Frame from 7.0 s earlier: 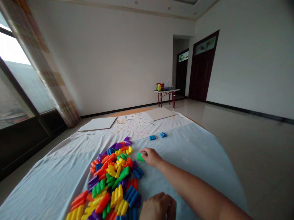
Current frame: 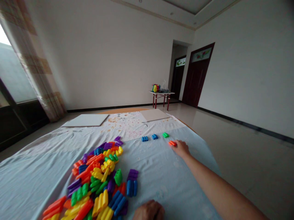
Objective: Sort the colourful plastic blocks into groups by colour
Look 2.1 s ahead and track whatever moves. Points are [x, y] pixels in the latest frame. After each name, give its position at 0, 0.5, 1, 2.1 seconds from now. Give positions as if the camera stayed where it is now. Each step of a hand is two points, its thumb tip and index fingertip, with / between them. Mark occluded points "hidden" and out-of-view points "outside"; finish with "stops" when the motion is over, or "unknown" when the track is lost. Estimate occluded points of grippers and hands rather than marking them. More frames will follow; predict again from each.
green plastic block: [119, 177] [119, 177] [119, 177] [139, 170]
right hand: [172, 145]/[173, 144] [172, 146]/[174, 144] [172, 146]/[175, 143] [141, 177]/[139, 173]

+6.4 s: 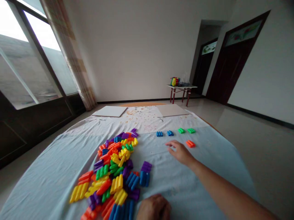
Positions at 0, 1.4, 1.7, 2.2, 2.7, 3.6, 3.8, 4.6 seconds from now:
purple plastic block: [147, 167] [166, 159] [168, 150] [163, 149] stops
yellow plastic block: [117, 184] [117, 184] [117, 184] [117, 184] [117, 184] [119, 179] [134, 168] [135, 163]
right hand: [170, 148]/[166, 145] [165, 165]/[165, 155] [167, 155]/[168, 148] [161, 153]/[165, 145] [163, 151]/[166, 145] [123, 186]/[122, 172] [138, 176]/[137, 168] [141, 170]/[139, 155]

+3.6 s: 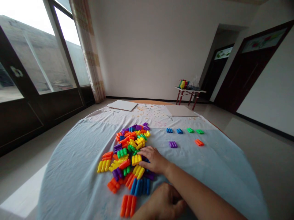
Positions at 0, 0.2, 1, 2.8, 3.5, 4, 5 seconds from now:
yellow plastic block: [136, 159] [148, 153] [150, 150] [210, 156] stops
yellow plastic block: [139, 172] [139, 172] [139, 172] [139, 172] [139, 172] [139, 172] [150, 169]
left hand: [181, 209]/[179, 210] [181, 207]/[176, 211] [178, 189]/[178, 198] [179, 182]/[176, 192] [178, 182]/[175, 190] [176, 177]/[175, 185] [95, 163]/[96, 163]
right hand: [140, 165]/[138, 155] [152, 160]/[150, 155] [154, 156]/[153, 144] [210, 160]/[209, 151] [210, 160]/[211, 151] [209, 155]/[209, 146] [151, 178]/[145, 166]

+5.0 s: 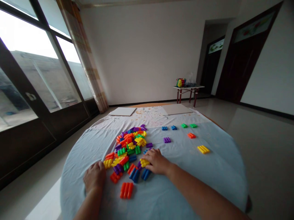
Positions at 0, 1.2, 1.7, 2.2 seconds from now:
yellow plastic block: [145, 162] [180, 140] [203, 147] [203, 147]
right hand: [146, 169]/[141, 160] [182, 146]/[181, 136] [204, 151]/[204, 143] [200, 148]/[204, 140]

